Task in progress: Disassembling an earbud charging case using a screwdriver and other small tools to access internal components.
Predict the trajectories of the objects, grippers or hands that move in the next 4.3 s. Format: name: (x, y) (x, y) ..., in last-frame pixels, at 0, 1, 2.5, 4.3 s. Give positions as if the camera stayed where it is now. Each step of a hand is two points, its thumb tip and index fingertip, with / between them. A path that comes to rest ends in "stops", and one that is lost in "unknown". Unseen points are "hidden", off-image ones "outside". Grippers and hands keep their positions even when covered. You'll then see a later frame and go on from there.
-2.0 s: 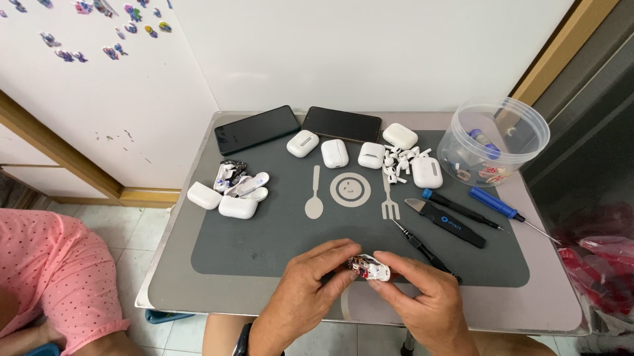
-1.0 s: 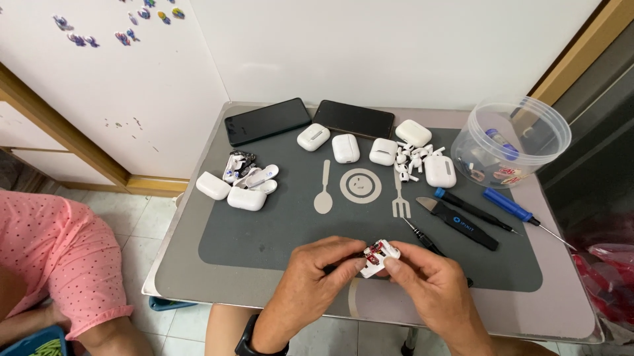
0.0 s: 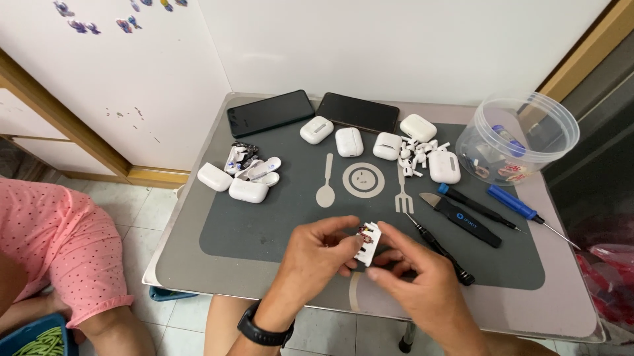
white plastic inner frame of a charging case: (369, 244) (389, 249) (389, 255) (398, 255)
red battery and circuit module: (364, 237) (380, 247) (378, 257) (394, 249)
left hand: (357, 242)/(360, 224) (365, 255)/(377, 238) (371, 271)/(381, 250) unknown
right hand: (374, 279)/(379, 228) (383, 266)/(387, 242) (392, 274)/(393, 233) (404, 271)/(405, 240)

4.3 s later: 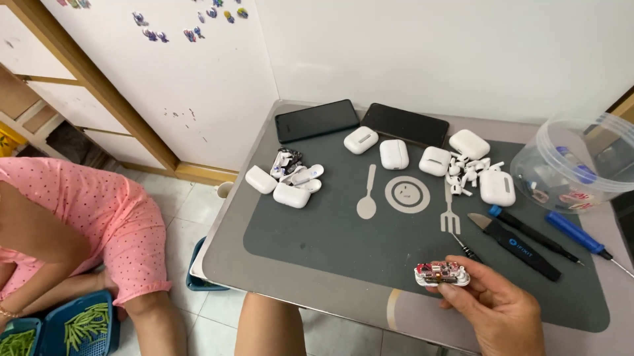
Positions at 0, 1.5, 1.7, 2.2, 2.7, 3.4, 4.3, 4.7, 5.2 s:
red battery and circuit module: (438, 269) (433, 280) (431, 281) (437, 278) (437, 275) (435, 270) (423, 272) (422, 268) (422, 266)
empty white charging case shell: (291, 196) (281, 216) (281, 219) (276, 223) (278, 225) (281, 190) stops
right hand: (447, 293)/(450, 261) (442, 303)/(446, 274) (442, 302)/(445, 273) (446, 299)/(450, 269) (446, 302)/(448, 268) (441, 298)/(439, 263) (433, 296)/(428, 268) (432, 297)/(428, 267) (441, 292)/(435, 259)

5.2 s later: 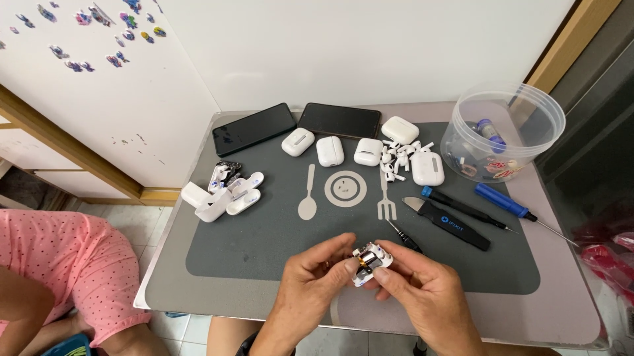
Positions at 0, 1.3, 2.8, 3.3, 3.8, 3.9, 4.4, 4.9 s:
white plastic inner frame of a charging case: (371, 263) (388, 263) (392, 260) (390, 261) (388, 257) (389, 255) (381, 255) (379, 256)
red battery and circuit module: (362, 256) (351, 250) (338, 260) (337, 252) (278, 222) (250, 196) (250, 187) (251, 177)
small grey metal hinge piece: hidden (390, 266) (393, 262) (391, 264) (389, 259) (390, 257) (380, 254) (378, 256)
left hand: (351, 267)/(354, 242) (335, 249)/(352, 240) (332, 270)/(336, 244) (337, 266)/(335, 243) (270, 234)/(268, 219) (248, 209)/(244, 199) (224, 187)/(222, 172) (264, 233)/(264, 213)
right hand: (380, 279)/(375, 247) (398, 280)/(394, 241) (402, 275)/(398, 237) (400, 277)/(397, 239) (398, 273)/(395, 240) (399, 273)/(395, 239) (390, 273)/(389, 241) (389, 274)/(386, 243)

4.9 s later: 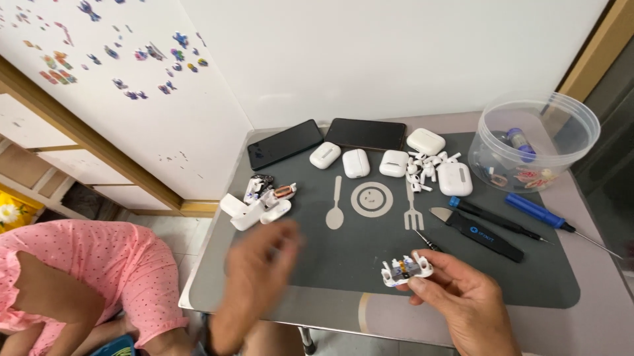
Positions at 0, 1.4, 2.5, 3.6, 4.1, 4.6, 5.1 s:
white plastic inner frame of a charging case: (407, 270) (402, 273) (406, 277) (412, 276) (416, 277) stops
small grey metal hinge piece: (405, 269) (390, 274) (399, 282) (370, 259) (348, 254) (347, 253) (366, 263)
left hand: (295, 243)/(295, 225) (384, 288)/(379, 253) (387, 287)/(395, 275) (359, 268)/(373, 252) (339, 255)/(360, 243) (346, 264)/(355, 247) (370, 278)/(369, 259)
right hand: (417, 288)/(414, 257) (409, 290)/(406, 254) (421, 288)/(415, 258) (430, 286)/(422, 254) (435, 288)/(426, 255) stops

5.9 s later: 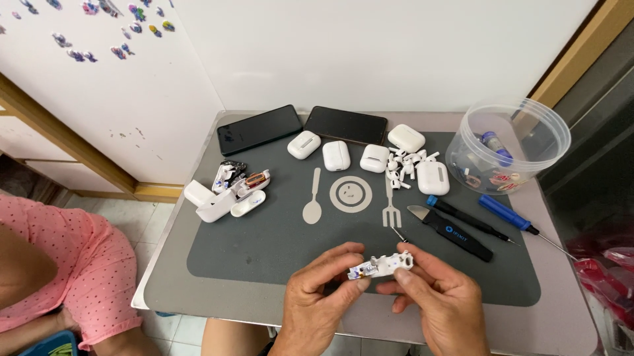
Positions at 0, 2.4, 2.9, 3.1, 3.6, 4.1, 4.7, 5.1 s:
white plastic inner frame of a charging case: (390, 264) (230, 178) stops
white earbud charging case: (303, 144) (303, 144) (323, 189) (316, 231) (342, 294) (342, 260) (330, 261) (331, 257)
left hand: (365, 285)/(366, 262) (320, 185)/(322, 173) (312, 183)/(325, 172) (294, 220)/(322, 208) (340, 317)/(351, 285) (328, 275)/(329, 235) (330, 282)/(330, 236) (324, 281)/(322, 232)

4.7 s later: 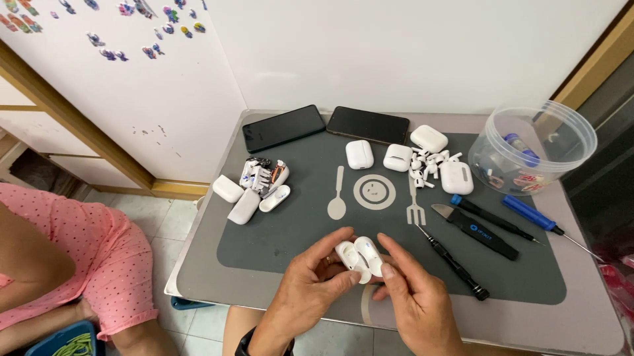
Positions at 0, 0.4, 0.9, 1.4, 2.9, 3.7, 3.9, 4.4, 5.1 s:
white earbud charging case: (356, 260) (356, 256) (332, 247) (342, 244) (352, 256) (338, 243) (314, 235) (305, 247) (294, 232)
white case lid with inner electronics: (369, 255) (368, 254) (345, 242) (359, 239) (369, 252) (362, 243) (357, 251) stops
black iFixit pry blade: (475, 231) (475, 231) (475, 227) (418, 251) (374, 273) (381, 261) (395, 241) (405, 265) (405, 265)
left hand: (355, 280)/(354, 235) (348, 280)/(345, 231) (325, 243)/(327, 219) (329, 249)/(336, 214) (355, 267)/(353, 234) (344, 249)/(329, 222) (301, 224)/(316, 206) (296, 226)/(320, 223) (351, 264)/(377, 230)
right hand: (385, 275)/(380, 242) (381, 274)/(379, 246) (492, 247)/(495, 219) (426, 274)/(422, 243) (372, 282)/(393, 304) (383, 261)/(395, 274) (396, 249)/(402, 232) (413, 264)/(409, 248) (369, 331)/(363, 324)

